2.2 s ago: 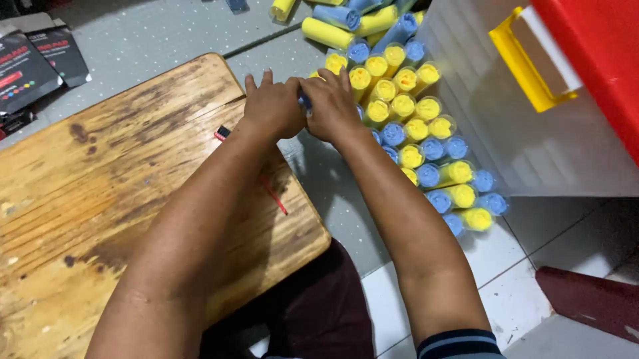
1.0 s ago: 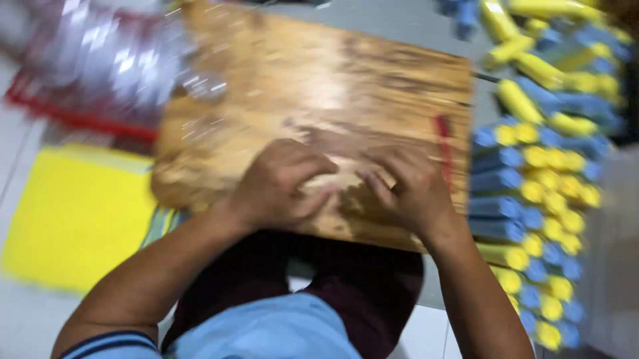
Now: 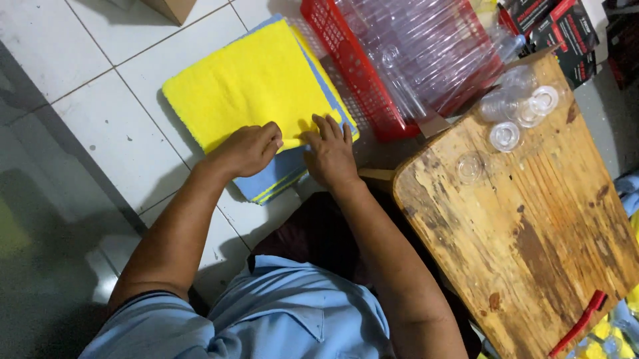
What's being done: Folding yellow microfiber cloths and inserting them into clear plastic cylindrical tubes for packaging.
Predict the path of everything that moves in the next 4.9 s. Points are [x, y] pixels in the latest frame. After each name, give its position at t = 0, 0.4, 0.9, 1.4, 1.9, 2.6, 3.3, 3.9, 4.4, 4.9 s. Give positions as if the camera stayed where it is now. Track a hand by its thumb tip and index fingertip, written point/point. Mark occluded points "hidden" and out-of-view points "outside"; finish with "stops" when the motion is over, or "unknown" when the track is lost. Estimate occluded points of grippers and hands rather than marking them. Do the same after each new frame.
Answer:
yellow microfiber cloth: [250, 92] [291, 125] outside outside [579, 251] [571, 261] [550, 250] stops
red brush with black bristles: [581, 324] [581, 324] [581, 324] [581, 324] [581, 324] [581, 324] [581, 317] [493, 270] [471, 255] [522, 346]
left hand: [277, 145]/[274, 143] [257, 129]/[270, 116] [504, 176]/[554, 159] outside [459, 237]/[469, 231] [452, 243]/[460, 239] [450, 245]/[452, 235] [442, 232]/[444, 218] [439, 230]/[445, 219] [438, 231]/[440, 222]
right hand: [306, 154]/[304, 136] [328, 143]/[328, 124] outside outside [513, 311]/[519, 301] [531, 346]/[527, 338] [558, 319]/[579, 324] [461, 281]/[478, 261] [444, 273]/[465, 246] [499, 358]/[510, 335]

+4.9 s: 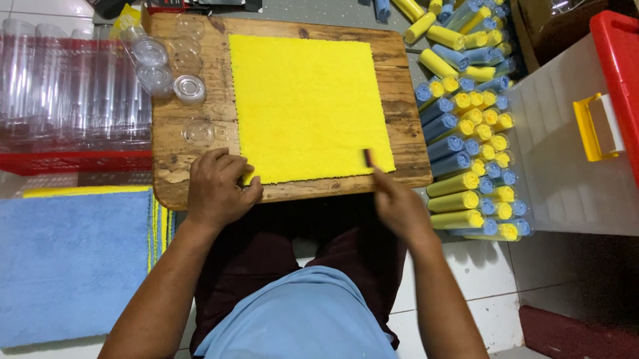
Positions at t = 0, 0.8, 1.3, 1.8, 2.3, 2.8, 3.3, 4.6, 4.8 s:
red brush with black bristles: [373, 172] [264, 165] [397, 158] [258, 150] [384, 153] [264, 142] [372, 143] [383, 120] [281, 123]
left hand: [256, 179]/[249, 173] [257, 178]/[249, 171] [255, 174]/[251, 170] [259, 171]/[251, 157] [258, 171]/[250, 156] [254, 148]/[250, 141] [255, 151]/[250, 143] [254, 149]/[249, 137] [252, 135]/[250, 125]
right hand: [380, 193]/[373, 171] [276, 188]/[265, 163] [397, 174]/[400, 153] [272, 171]/[260, 151] [389, 168]/[385, 145] [280, 165]/[265, 145] [380, 162]/[371, 142] [385, 142]/[381, 116] [294, 147]/[281, 123]

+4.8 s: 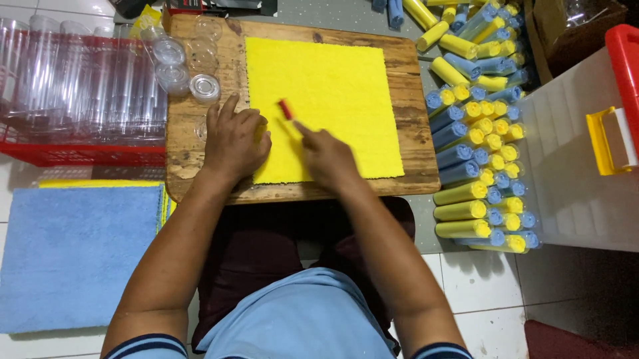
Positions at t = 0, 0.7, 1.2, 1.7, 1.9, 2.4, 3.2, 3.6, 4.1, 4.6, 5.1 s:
red brush with black bristles: [295, 122] [402, 131] [275, 120] [396, 124] [394, 108] [298, 111] [278, 102] [367, 108] [295, 92] [355, 99] [306, 80]
left hand: [264, 133]/[263, 124] [264, 136]/[259, 126] [268, 129]/[262, 117] [268, 129]/[260, 117] [268, 127]/[260, 114] [264, 121]/[258, 111] [266, 118]/[263, 105] [266, 117]/[262, 104] [264, 104]/[262, 91] [264, 109]/[260, 97] [263, 93]/[262, 83]
right hand: [305, 147]/[294, 122] [408, 145]/[402, 123] [288, 138]/[274, 119] [399, 142]/[395, 119] [393, 127]/[389, 105] [309, 129]/[296, 113] [287, 123]/[276, 104] [363, 127]/[357, 110] [306, 114]/[295, 93] [351, 117]/[346, 101] [314, 106]/[307, 84]

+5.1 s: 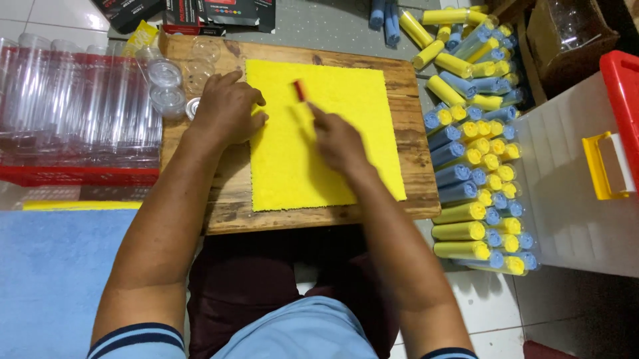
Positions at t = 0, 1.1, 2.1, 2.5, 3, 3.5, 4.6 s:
red brush with black bristles: [307, 103] [285, 96] [282, 91] [371, 100] [279, 79] [363, 84] [358, 78]
left hand: [263, 115]/[261, 104] [267, 115]/[262, 104] [272, 110]/[265, 95] [270, 113]/[263, 95] [272, 106]/[267, 81] [269, 106]/[261, 83] [272, 99]/[260, 77]
right hand: [315, 129]/[308, 106] [297, 119]/[286, 97] [293, 116]/[281, 96] [374, 118]/[372, 102] [287, 100]/[276, 82] [368, 101]/[361, 83] [360, 95]/[355, 78]

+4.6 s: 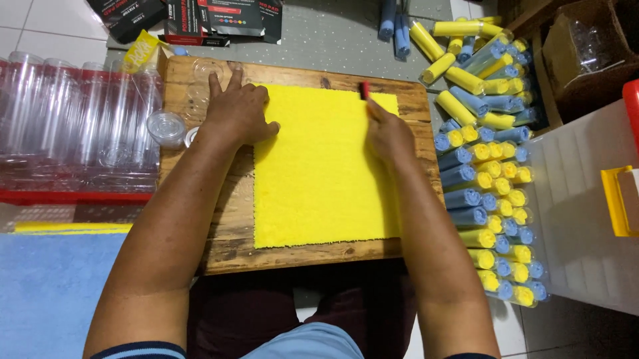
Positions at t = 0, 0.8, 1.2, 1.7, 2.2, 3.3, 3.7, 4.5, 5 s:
yellow microfiber cloth: [329, 165] [329, 165] [329, 165] [329, 165] [330, 161] [326, 185] [328, 195] [329, 168] [320, 148]
red brush with black bristles: [369, 104] [419, 159] [424, 175] stops
left hand: [278, 124]/[266, 100] [285, 132]/[284, 111] [297, 236]/[291, 204] [295, 243]/[284, 227] [290, 235]/[283, 229] [267, 270]/[265, 264] [263, 271]/[262, 270] [257, 166]/[250, 160] [254, 114]/[251, 108]
right hand: [371, 122]/[366, 103] [416, 168]/[420, 151] [384, 197]/[389, 179] [364, 220]/[374, 201] [372, 239]/[376, 227] [389, 256]/[386, 247] [393, 261]/[392, 257] [413, 170]/[412, 163] [387, 121]/[384, 114]

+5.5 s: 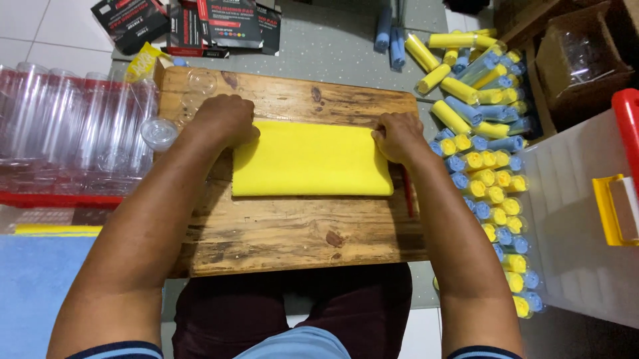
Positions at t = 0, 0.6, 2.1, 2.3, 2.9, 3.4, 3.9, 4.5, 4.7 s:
yellow microfiber cloth: [312, 160] [324, 163] [317, 180] [322, 176] stops
left hand: [250, 132]/[246, 124] [249, 107]/[254, 104] [336, 115]/[335, 106] [316, 125]/[315, 113] [341, 136]/[344, 110] [349, 131]/[347, 108] [320, 195]/[317, 161] [298, 254]/[297, 235] [292, 250]/[301, 232]
right hand: [376, 135]/[377, 128] [414, 200]/[408, 184] [348, 242]/[351, 231] [294, 225]/[292, 211] [280, 226]/[280, 202] [295, 222]/[293, 191] [318, 229]/[323, 198] [328, 254]/[333, 225] [311, 258]/[315, 229]

